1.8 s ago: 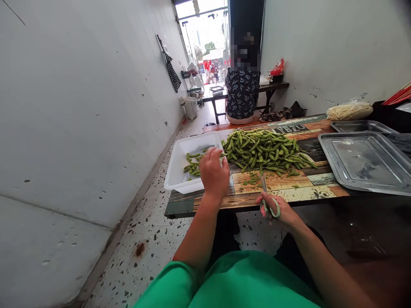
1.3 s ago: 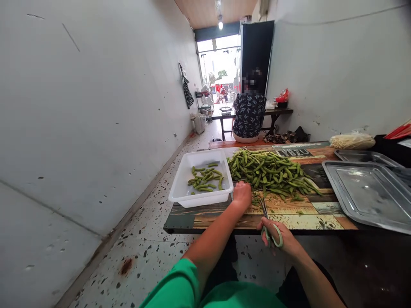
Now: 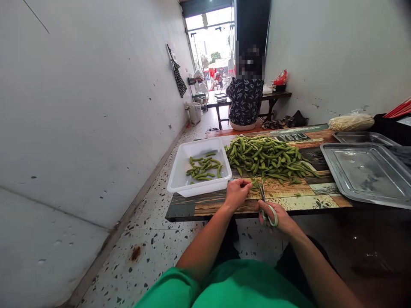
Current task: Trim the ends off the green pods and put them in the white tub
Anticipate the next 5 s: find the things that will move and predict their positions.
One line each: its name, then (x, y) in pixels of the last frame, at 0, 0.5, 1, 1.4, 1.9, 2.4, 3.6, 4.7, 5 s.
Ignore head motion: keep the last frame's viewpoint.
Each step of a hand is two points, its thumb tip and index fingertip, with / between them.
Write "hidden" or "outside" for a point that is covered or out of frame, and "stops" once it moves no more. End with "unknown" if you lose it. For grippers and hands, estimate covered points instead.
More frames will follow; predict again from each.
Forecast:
green bean pod: (252, 184) (256, 191) (255, 186) (257, 187) (226, 168) hidden hidden hidden hidden
left hand: (252, 184)/(252, 186) (258, 191)/(257, 195) (258, 186)/(252, 184) (261, 187)/(254, 187) (230, 169)/(229, 162) (242, 174)/(243, 174) (262, 186)/(259, 181) (233, 167)/(232, 163) (252, 167)/(255, 166)
right hand: (257, 199)/(257, 210) (254, 201)/(257, 213) (259, 199)/(256, 211) (257, 199)/(257, 211) (263, 196)/(259, 207) (265, 197)/(261, 207) (260, 197)/(263, 209) (261, 195)/(258, 208) (266, 194)/(262, 207)

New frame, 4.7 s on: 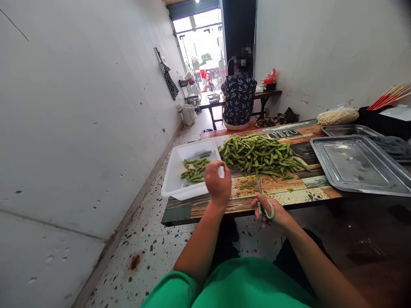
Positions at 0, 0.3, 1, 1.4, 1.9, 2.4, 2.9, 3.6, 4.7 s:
left hand: (226, 167)/(225, 164) (245, 166)/(249, 165) (243, 171)/(244, 169) (249, 180)/(251, 178) (252, 184)/(255, 183) (251, 179)/(249, 179) (256, 181)/(251, 183) (238, 163)/(240, 155) (252, 178)/(250, 183)

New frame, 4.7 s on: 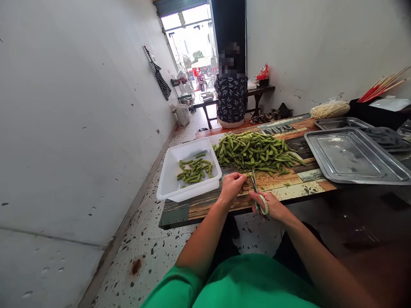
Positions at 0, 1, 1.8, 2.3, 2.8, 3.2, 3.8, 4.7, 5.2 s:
green-handled scissors: (257, 195) (259, 197) (258, 196) (258, 197) (259, 197) (266, 197) (264, 196) (256, 197) (256, 198)
left hand: (248, 176)/(246, 181) (252, 175)/(247, 175) (251, 182)/(249, 179) (251, 178)/(245, 176) (215, 161)/(211, 149) (253, 167)/(253, 161) (253, 169)/(251, 169) (246, 179)/(246, 180) (246, 185)/(247, 187)
right hand: (247, 191)/(249, 201) (251, 190)/(250, 202) (247, 193)/(253, 205) (249, 191)/(250, 202) (251, 190)/(250, 202) (257, 191)/(256, 201) (254, 192)/(257, 201) (244, 195)/(249, 203) (245, 195)/(256, 208)

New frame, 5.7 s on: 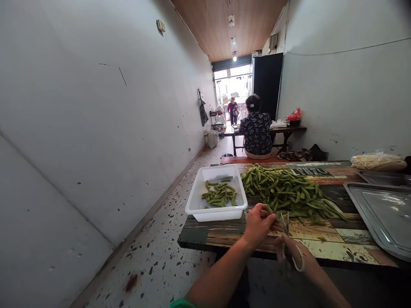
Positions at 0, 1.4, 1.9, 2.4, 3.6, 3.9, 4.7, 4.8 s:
green-handled scissors: (289, 244) (293, 243) (294, 244) (285, 241) (286, 241) (287, 240) (298, 240) (300, 244)
left hand: (280, 214)/(270, 213) (244, 191)/(243, 181) (279, 209)/(277, 208) (270, 219)/(273, 214) (280, 214)/(269, 212) (280, 215)/(269, 213) (269, 201)/(273, 199) (281, 210)/(283, 209)
right hand: (279, 233)/(277, 248) (284, 231)/(278, 245) (285, 232)/(280, 245) (276, 230)/(273, 244) (277, 231)/(275, 244) (277, 231)/(279, 248) (290, 230)/(285, 242) (292, 230)/(287, 243)

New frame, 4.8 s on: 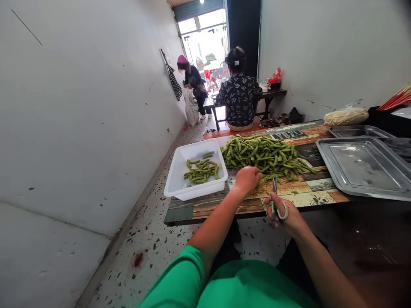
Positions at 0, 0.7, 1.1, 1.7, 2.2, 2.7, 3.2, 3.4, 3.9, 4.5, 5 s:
green-handled scissors: (276, 200) (271, 199) (267, 198) (270, 199) (269, 202) (266, 200) (264, 202) (266, 201) (265, 200) (273, 201) (272, 200)
green bean pod: hidden (261, 177) (258, 180) (258, 175) (254, 179) (257, 182) (256, 182) (257, 182) (252, 184) hidden hidden
left hand: (260, 174)/(262, 173) (258, 180)/(260, 180) (258, 184)/(259, 183) (257, 173)/(249, 174) (255, 173)/(248, 178) (258, 179)/(254, 185) (257, 180)/(252, 187) (256, 180)/(252, 187) (255, 181)/(250, 188) (254, 169)/(253, 168) (252, 175)/(254, 173)
right hand: (269, 191)/(265, 202) (262, 190)/(260, 202) (256, 193)/(259, 206) (261, 191)/(258, 203) (258, 194)/(258, 205) (253, 197)/(254, 205) (253, 196)/(252, 205) (256, 193)/(253, 204) (254, 197)/(259, 210) (265, 190)/(261, 202) (264, 191)/(261, 202)

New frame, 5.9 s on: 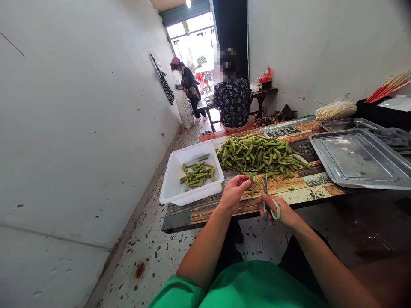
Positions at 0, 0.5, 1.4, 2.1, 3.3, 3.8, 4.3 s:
green bean pod: (250, 176) (255, 183) (218, 168) hidden hidden hidden hidden
green bean pod: hidden hidden hidden hidden (253, 178) (245, 177) (246, 180)
left hand: (254, 182)/(250, 179) (250, 181)/(241, 184) (223, 168)/(219, 169) (251, 175)/(251, 173) (251, 181)/(255, 181) (248, 177)/(245, 177) (252, 179)/(248, 180)

